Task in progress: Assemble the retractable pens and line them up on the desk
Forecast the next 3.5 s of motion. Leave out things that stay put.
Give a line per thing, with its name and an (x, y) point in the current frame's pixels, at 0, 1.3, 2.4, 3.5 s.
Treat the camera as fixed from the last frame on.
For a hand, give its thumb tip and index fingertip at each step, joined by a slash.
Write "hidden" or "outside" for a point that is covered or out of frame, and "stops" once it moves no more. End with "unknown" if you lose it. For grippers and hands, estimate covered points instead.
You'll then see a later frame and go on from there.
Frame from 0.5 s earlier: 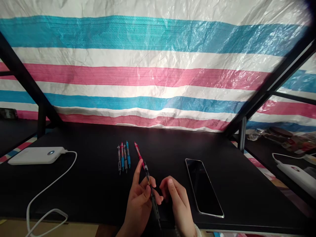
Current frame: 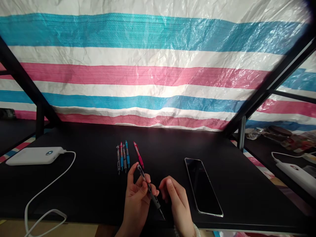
black retractable pen: (151, 192) (149, 189) (150, 192) (143, 152)
left hand: (147, 180)/(138, 163) (146, 178)/(138, 162) (147, 180)/(136, 163) (139, 180)/(134, 170)
right hand: (167, 177)/(160, 192) (165, 178)/(160, 192) (165, 179)/(161, 190) (144, 160)/(148, 156)

